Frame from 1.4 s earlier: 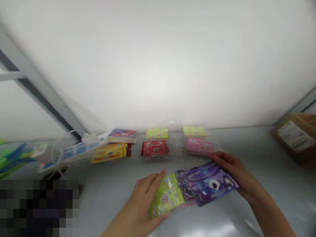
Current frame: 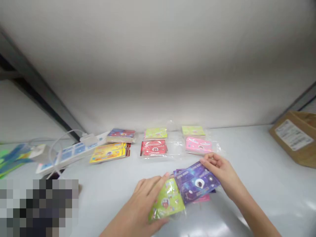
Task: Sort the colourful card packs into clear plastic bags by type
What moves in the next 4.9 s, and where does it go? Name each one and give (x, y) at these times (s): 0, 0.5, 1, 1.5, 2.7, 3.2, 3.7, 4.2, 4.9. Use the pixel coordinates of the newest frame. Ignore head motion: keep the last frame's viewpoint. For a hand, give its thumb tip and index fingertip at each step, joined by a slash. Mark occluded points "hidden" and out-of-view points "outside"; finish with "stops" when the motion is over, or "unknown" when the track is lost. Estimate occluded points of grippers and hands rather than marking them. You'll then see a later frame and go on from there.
clear plastic bag of card packs: (168, 199) (162, 202) (170, 199) (169, 194) (168, 188) (168, 190) (169, 197) stops
purple card pack: (197, 182) (188, 190) (171, 200) (169, 195) (168, 188) (168, 191) (169, 197) stops
purple card pack: (179, 173) (179, 173) (179, 173) (199, 178) (206, 177) (199, 181) (198, 184) (195, 181) (200, 179)
left hand: (163, 218)/(170, 176) (163, 216)/(168, 174) (161, 216)/(168, 173) (159, 211)/(164, 171) (160, 204)/(160, 167) (160, 205)/(163, 168) (164, 213)/(169, 174) stops
right hand: (200, 159)/(206, 163) (193, 165)/(197, 168) (188, 185)/(178, 183) (203, 174)/(202, 169) (208, 159)/(207, 163) (199, 162)/(197, 166) (196, 163)/(194, 167) (200, 160)/(200, 159) (203, 158)/(203, 158)

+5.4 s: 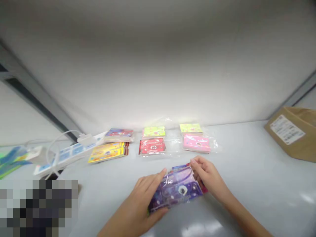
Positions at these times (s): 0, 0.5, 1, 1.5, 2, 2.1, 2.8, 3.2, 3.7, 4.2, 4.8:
purple card pack: (179, 187) (167, 194) (164, 193) (167, 196) (167, 196) (166, 196) (165, 193) (163, 192) (165, 193) (167, 199) (165, 199)
left hand: (162, 208)/(167, 171) (163, 208)/(169, 173) (164, 205)/(167, 172) (167, 208)/(170, 174) (167, 208)/(171, 176) (166, 206)/(171, 176) (164, 203)/(169, 175) (163, 202)/(167, 172) (165, 204)/(169, 175) stops
right hand: (190, 159)/(192, 169) (186, 180)/(172, 177) (187, 174)/(177, 176) (186, 175)/(177, 178) (184, 176)/(189, 192) (183, 176)/(190, 191) (185, 180)/(186, 190) (192, 175)/(184, 182) (192, 181)/(175, 180) (188, 183)/(174, 185) (191, 174)/(182, 179)

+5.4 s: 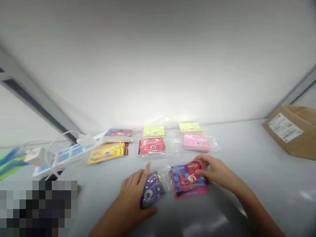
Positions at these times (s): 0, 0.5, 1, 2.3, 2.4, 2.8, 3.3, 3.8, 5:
clear plastic bag of card packs: (155, 189) (155, 186) (158, 185) (168, 196) (166, 193) (159, 185) (159, 184) (157, 183) (160, 185)
blue and red card pack: (189, 176) (199, 160) (194, 172) (168, 195) (165, 194) (158, 187) (158, 186) (156, 185) (158, 188)
red card pack: (193, 188) (193, 188) (193, 188) (193, 188) (193, 188) (192, 176) (194, 175) (197, 181) (200, 171)
left hand: (151, 205)/(150, 163) (147, 199)/(151, 161) (151, 198)/(154, 162) (162, 209)/(168, 170) (160, 205)/(164, 168) (157, 197)/(151, 161) (157, 196)/(153, 161) (155, 193)/(151, 160) (156, 196)/(156, 163)
right hand: (197, 170)/(194, 165) (210, 153)/(207, 149) (202, 156)/(197, 155) (183, 179)/(181, 186) (188, 169)/(186, 173) (197, 168)/(197, 163) (202, 165)/(200, 157) (200, 162)/(200, 163) (204, 151)/(205, 156)

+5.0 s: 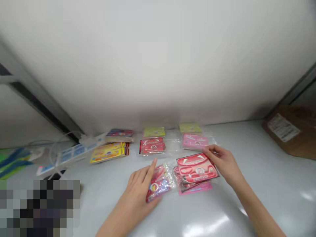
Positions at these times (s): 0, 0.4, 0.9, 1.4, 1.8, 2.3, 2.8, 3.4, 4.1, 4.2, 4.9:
clear plastic bag of card packs: (160, 183) (164, 188) (163, 191) (165, 192) (162, 190) (162, 189) (163, 194) (165, 193) (160, 187) (159, 187) (163, 187)
blue and red card pack: (159, 184) (162, 189) (162, 192) (163, 193) (160, 191) (160, 190) (159, 196) hidden hidden hidden hidden
red card pack: (197, 168) (194, 174) (193, 173) (192, 175) (193, 172) (190, 175) (184, 182) (165, 193) (159, 187) (158, 187) (162, 188)
red card pack: (185, 182) (185, 182) (185, 182) (185, 182) (185, 182) (185, 182) (185, 182) (185, 182) (197, 168) (197, 167) (197, 171)
left hand: (157, 193)/(156, 161) (159, 201)/(160, 164) (160, 206)/(162, 166) (161, 205)/(163, 166) (159, 205)/(160, 164) (159, 204)/(160, 164) (161, 208)/(163, 166) (163, 208)/(166, 168) (156, 201)/(160, 164) (155, 200)/(160, 164) (159, 198)/(163, 166)
right hand: (203, 150)/(204, 155) (197, 153)/(199, 158) (197, 152)/(199, 157) (194, 153)/(197, 156) (199, 150)/(201, 153) (195, 154)/(197, 157) (190, 157)/(194, 161) (187, 169)/(193, 182) (199, 162)/(198, 153) (199, 159)/(198, 150) (199, 155)/(197, 150)

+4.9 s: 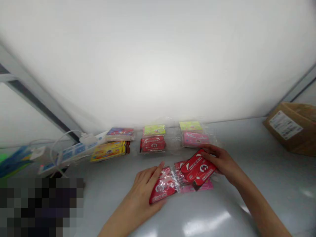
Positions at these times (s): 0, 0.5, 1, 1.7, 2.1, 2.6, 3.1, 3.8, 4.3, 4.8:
clear plastic bag of card packs: (164, 185) (164, 186) (164, 186) (163, 185) (162, 184) (158, 182) (164, 186) stops
red card pack: (163, 186) (161, 188) (157, 192) hidden hidden hidden hidden hidden hidden hidden
red card pack: (198, 169) (186, 167) (173, 177) (162, 185) (160, 185) (157, 183) (163, 186) stops
red card pack: (181, 171) (181, 171) (181, 171) (192, 171) (192, 170) (209, 157) (196, 167) stops
left hand: (160, 196)/(164, 164) (162, 195)/(162, 162) (161, 196)/(162, 162) (161, 196)/(162, 162) (162, 196)/(160, 161) (158, 194)/(157, 161) (162, 199)/(164, 164) stops
right hand: (200, 153)/(198, 148) (194, 153)/(197, 149) (190, 161)/(185, 166) (198, 164)/(198, 160) (198, 161)/(197, 155) (214, 142)/(214, 143) (201, 150)/(201, 152) (198, 150)/(200, 148) (200, 150)/(204, 152) (201, 149)/(204, 152)

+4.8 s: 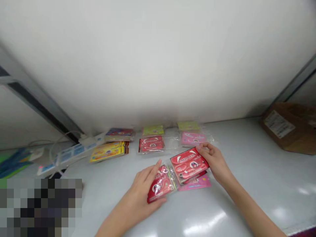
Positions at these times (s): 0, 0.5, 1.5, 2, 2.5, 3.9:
clear plastic bag of card packs: (161, 184) (162, 186) (160, 180) (157, 178) (160, 178) (165, 185)
red card pack: (160, 184) (156, 190) hidden hidden hidden hidden
red card pack: (190, 165) (179, 173) (159, 180) (157, 178) (159, 179) hidden
red card pack: (197, 177) (193, 174) (189, 170) (198, 158) (191, 167) (164, 186)
pink card pack: (197, 183) (197, 183) (197, 183) (197, 183) (197, 183) (189, 177)
left hand: (160, 198)/(160, 162) (161, 199)/(162, 163) (157, 191)/(157, 160) (154, 189)/(154, 158) (157, 189)/(158, 160) (160, 199)/(165, 165)
right hand: (196, 148)/(200, 150) (187, 154)/(186, 158) (193, 169)/(190, 159) (203, 148)/(206, 149) (193, 153)/(196, 156) (180, 179)/(173, 163)

